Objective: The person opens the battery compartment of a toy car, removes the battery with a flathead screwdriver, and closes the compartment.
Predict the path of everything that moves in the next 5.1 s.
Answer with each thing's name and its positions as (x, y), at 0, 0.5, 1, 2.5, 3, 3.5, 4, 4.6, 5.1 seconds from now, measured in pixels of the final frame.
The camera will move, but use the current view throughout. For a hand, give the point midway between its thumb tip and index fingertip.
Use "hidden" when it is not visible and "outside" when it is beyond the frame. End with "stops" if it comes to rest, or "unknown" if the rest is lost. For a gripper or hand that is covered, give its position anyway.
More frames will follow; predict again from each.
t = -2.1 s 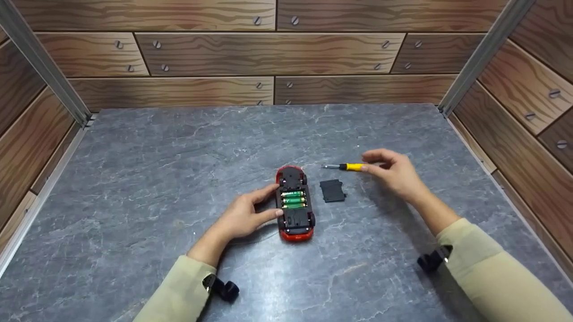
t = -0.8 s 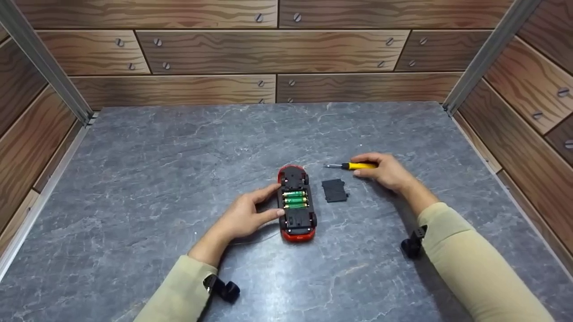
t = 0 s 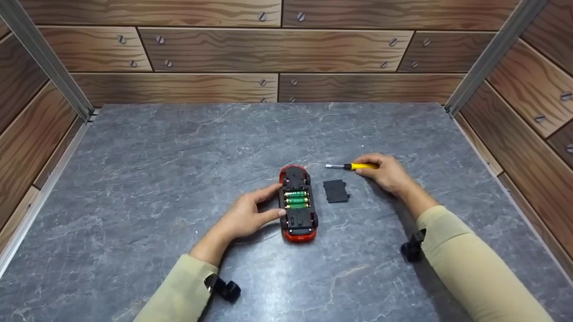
yellow flathead screwdriver: (355, 166) (358, 163) (363, 160) (338, 172) (333, 175) (331, 175) (328, 175) (330, 176) (335, 175)
right hand: (362, 170) (363, 168) (370, 165) (344, 175) (338, 178) (337, 175) (334, 177) (337, 176) (345, 175)

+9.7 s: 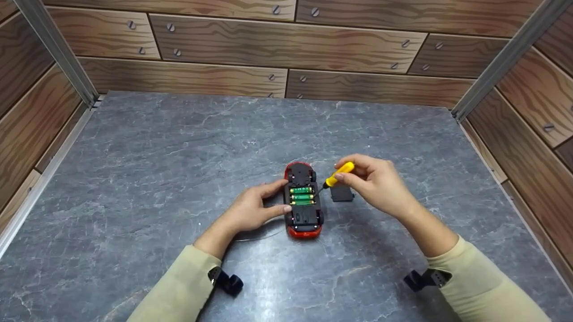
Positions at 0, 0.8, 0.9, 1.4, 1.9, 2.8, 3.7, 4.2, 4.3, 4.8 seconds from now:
yellow flathead screwdriver: (336, 177) (335, 177) (336, 177) (337, 178) (341, 178) (346, 178) stops
right hand: (342, 177) (341, 177) (342, 178) (343, 178) (348, 178) (356, 177) stops

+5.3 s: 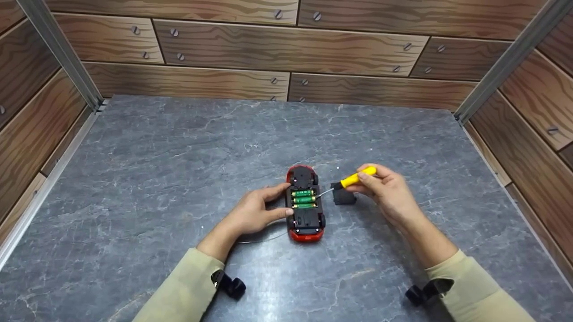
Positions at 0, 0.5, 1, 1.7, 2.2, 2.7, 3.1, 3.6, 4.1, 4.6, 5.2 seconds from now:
yellow flathead screwdriver: (351, 180) (351, 179) (353, 178) (352, 179) (355, 177) (352, 183) (346, 185) (344, 186) (341, 187) stops
right hand: (363, 178) (363, 178) (364, 177) (365, 176) (367, 175) (361, 181) (354, 185) (353, 186) (348, 187) (341, 188) (343, 188)

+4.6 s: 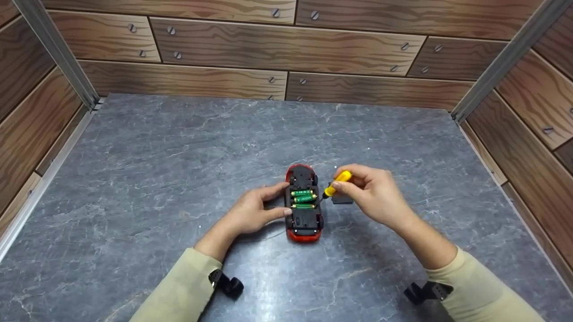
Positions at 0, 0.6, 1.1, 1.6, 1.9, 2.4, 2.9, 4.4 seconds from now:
yellow flathead screwdriver: (334, 187) (335, 188) (340, 188) (345, 187) (346, 189) (349, 188) (350, 188) (366, 171)
right hand: (339, 187) (341, 187) (346, 187) (353, 186) (355, 186) (358, 187) (361, 187) (380, 171)

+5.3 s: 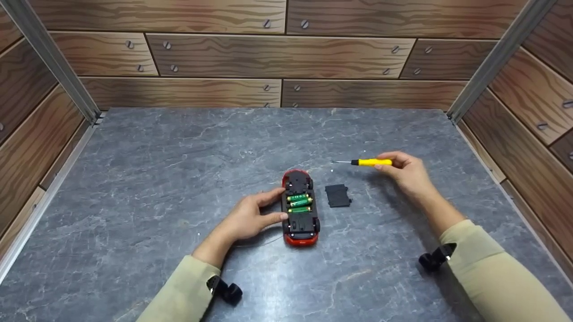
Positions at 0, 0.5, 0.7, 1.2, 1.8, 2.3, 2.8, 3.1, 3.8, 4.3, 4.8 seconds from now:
left hand: (295, 204) (295, 204) (295, 204) (295, 204) (295, 204) (295, 204) (295, 204) (295, 204) (306, 233) (301, 241) (290, 231)
right hand: (381, 166) (375, 174) (375, 175) (373, 176) (374, 175) (377, 170) (363, 171) (340, 177) (317, 190) (319, 192) (328, 201)

